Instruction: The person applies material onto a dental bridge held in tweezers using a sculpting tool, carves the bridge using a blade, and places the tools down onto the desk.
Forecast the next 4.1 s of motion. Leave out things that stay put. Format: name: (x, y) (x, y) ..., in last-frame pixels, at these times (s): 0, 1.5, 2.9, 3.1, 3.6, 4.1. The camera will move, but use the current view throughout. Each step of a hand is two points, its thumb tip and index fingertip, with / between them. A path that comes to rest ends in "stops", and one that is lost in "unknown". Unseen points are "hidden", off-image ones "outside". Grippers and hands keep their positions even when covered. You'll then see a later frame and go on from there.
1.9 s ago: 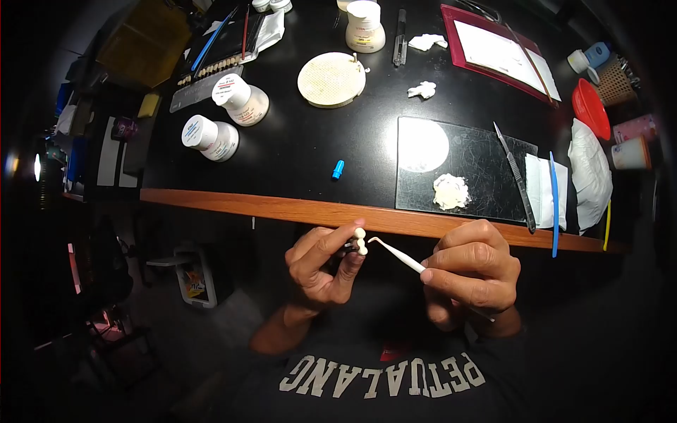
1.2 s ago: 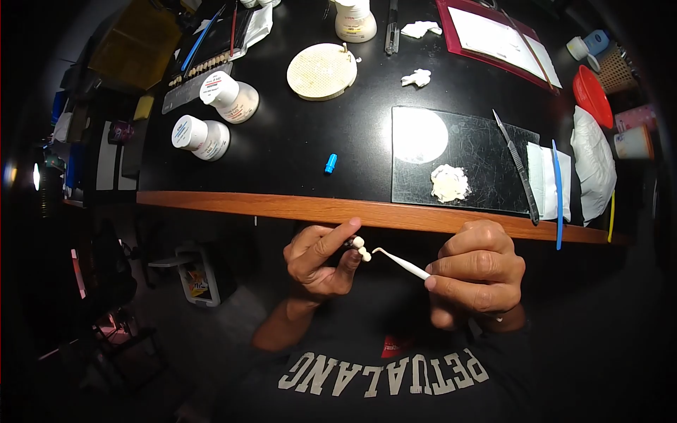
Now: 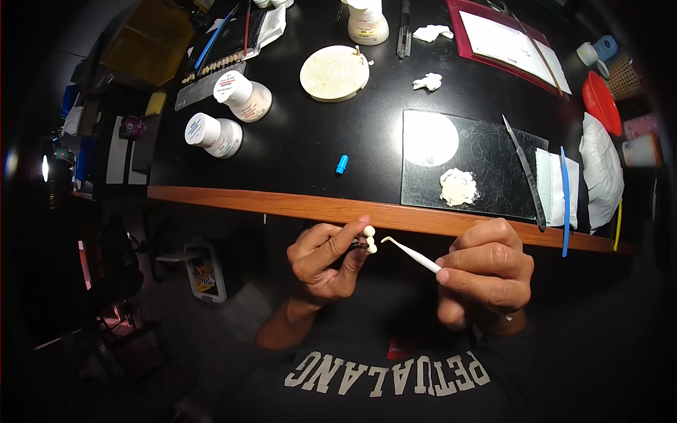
white sculpting tool: (435, 269) (437, 275) (498, 238) (493, 236) (490, 242) (440, 268)
white dental bridge: (370, 240) (377, 249) (387, 223) stops
right hand: (426, 298)/(436, 275) (436, 291)/(441, 283) (490, 241)/(494, 227) (485, 240)/(487, 225) (484, 247)/(486, 236) (427, 311)/(439, 279)

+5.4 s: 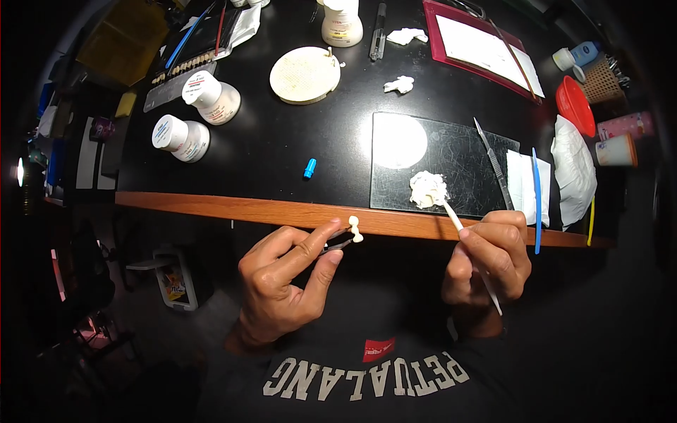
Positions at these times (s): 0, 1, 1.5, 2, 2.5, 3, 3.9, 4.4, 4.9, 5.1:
white sculpting tool: (468, 241) (407, 276) (406, 275) (403, 275) (412, 264) (405, 263) (406, 263) (406, 264) (410, 263) (427, 266)
white dental bridge: (355, 228) (346, 235) (346, 235) (347, 234) (352, 223) (353, 220) (352, 220) (352, 220) (349, 223) (339, 230)
right hand: (460, 246)/(463, 232) (399, 315)/(408, 285) (398, 313)/(405, 281) (395, 313)/(403, 283) (396, 303)/(409, 277) (391, 298)/(403, 274) (390, 299)/(402, 275) (390, 302)/(403, 274) (394, 301)/(409, 273) (412, 300)/(426, 273)

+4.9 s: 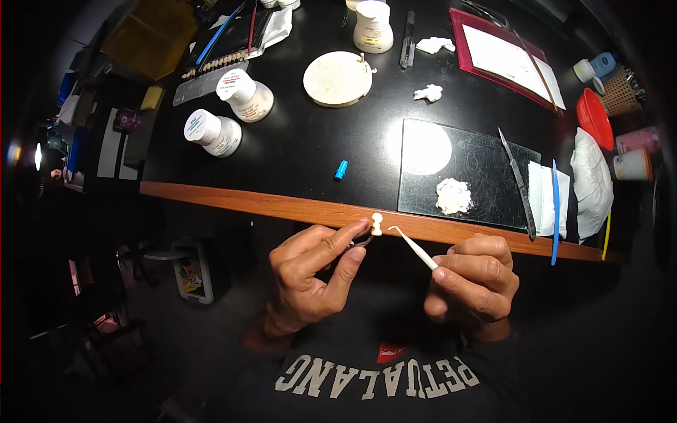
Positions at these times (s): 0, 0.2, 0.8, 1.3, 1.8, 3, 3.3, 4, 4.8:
white sculpting tool: (434, 265) (450, 268) (499, 253) (491, 249) stops
white dental bridge: (377, 224) (366, 231) (337, 232) (370, 241) (374, 246) (384, 252) (389, 254) (384, 252) (365, 270)
metal tweezers: (361, 242) (353, 249) (340, 223) (366, 259) (364, 256) (365, 258) (368, 256) (366, 256) (363, 258)
left hand: (361, 247)/(365, 217) (354, 258)/(358, 226) (343, 231)/(344, 213) (353, 257)/(382, 244) (354, 253)/(382, 235) (344, 261)/(373, 235) (345, 257)/(374, 233) (348, 259)/(376, 235) (344, 262)/(368, 236)
right hand: (417, 301)/(433, 275) (434, 301)/(449, 275) (492, 260)/(501, 249) (484, 252)/(489, 239) stops

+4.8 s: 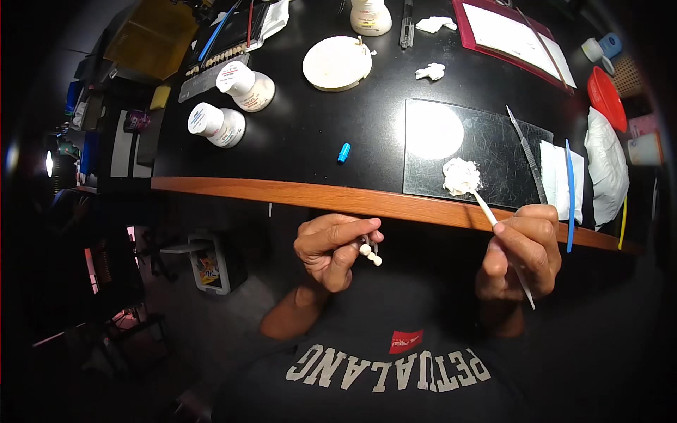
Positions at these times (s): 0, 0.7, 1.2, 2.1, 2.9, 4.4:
white sculpting tool: (500, 236) (502, 235) (492, 228) (436, 273) stops
left hand: (350, 247)/(374, 220) (371, 258)/(372, 221) (374, 250)/(375, 221) (380, 246)/(374, 209) unknown
right hand: (494, 240)/(498, 226) (495, 237)/(500, 225) (481, 234)/(488, 218) (433, 304)/(437, 283) (430, 299)/(434, 277) (432, 300)/(437, 276)

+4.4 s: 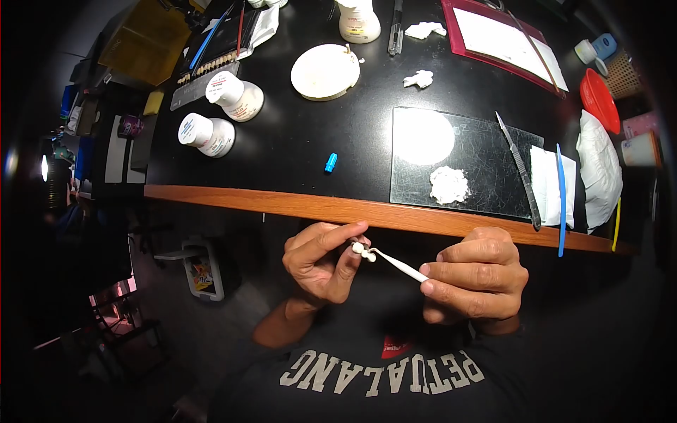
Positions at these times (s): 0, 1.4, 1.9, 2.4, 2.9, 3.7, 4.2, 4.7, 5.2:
white sculpting tool: (422, 278) (422, 278) (443, 269) (432, 280) (424, 281) (427, 279) (446, 259) stops
white dental bridge: (364, 253) hidden (369, 259) (368, 258) (368, 257) (368, 256) (361, 237) (353, 233) (356, 233)
right hand: (418, 309)/(423, 285) (418, 309)/(423, 285) (432, 301)/(441, 277) (427, 314)/(434, 289) (421, 312)/(426, 288) (423, 314)/(429, 288) (439, 273)/(444, 266) (446, 269)/(444, 264) (447, 268)/(444, 263)

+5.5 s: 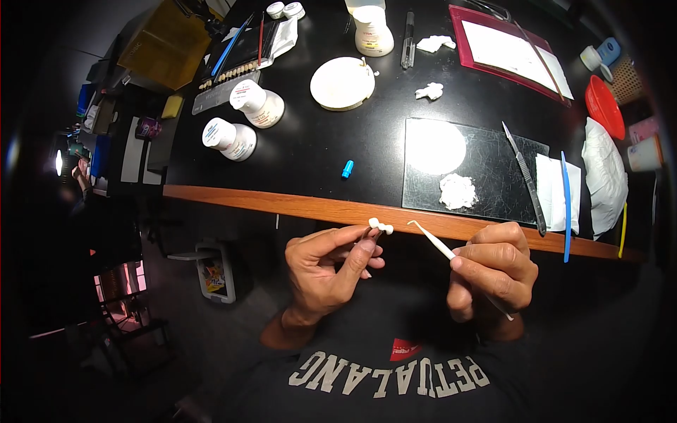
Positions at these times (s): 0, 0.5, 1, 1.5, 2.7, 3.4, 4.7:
white sculpting tool: (453, 258) (454, 257) (445, 253) (447, 252) (433, 249) (433, 251) (440, 234)
white dental bridge: (381, 226) (384, 215) (384, 216) (384, 215) (389, 213) (389, 213) (397, 197)
metal tweezers: (371, 237) (371, 228) (371, 229) (371, 228) (372, 224) (371, 224) (376, 209)
left hand: (367, 241)/(373, 227) (368, 238)/(372, 225) (368, 239)/(371, 224) (369, 238)/(371, 225) (373, 234)/(370, 216) (373, 233)/(369, 215) (369, 213)/(365, 221)
right hand: (455, 270)/(452, 263) (454, 268)/(453, 262) (446, 260)/(443, 257) (446, 261)/(446, 257) (418, 277)/(432, 255) (418, 281)/(430, 257) (443, 242)/(436, 231)

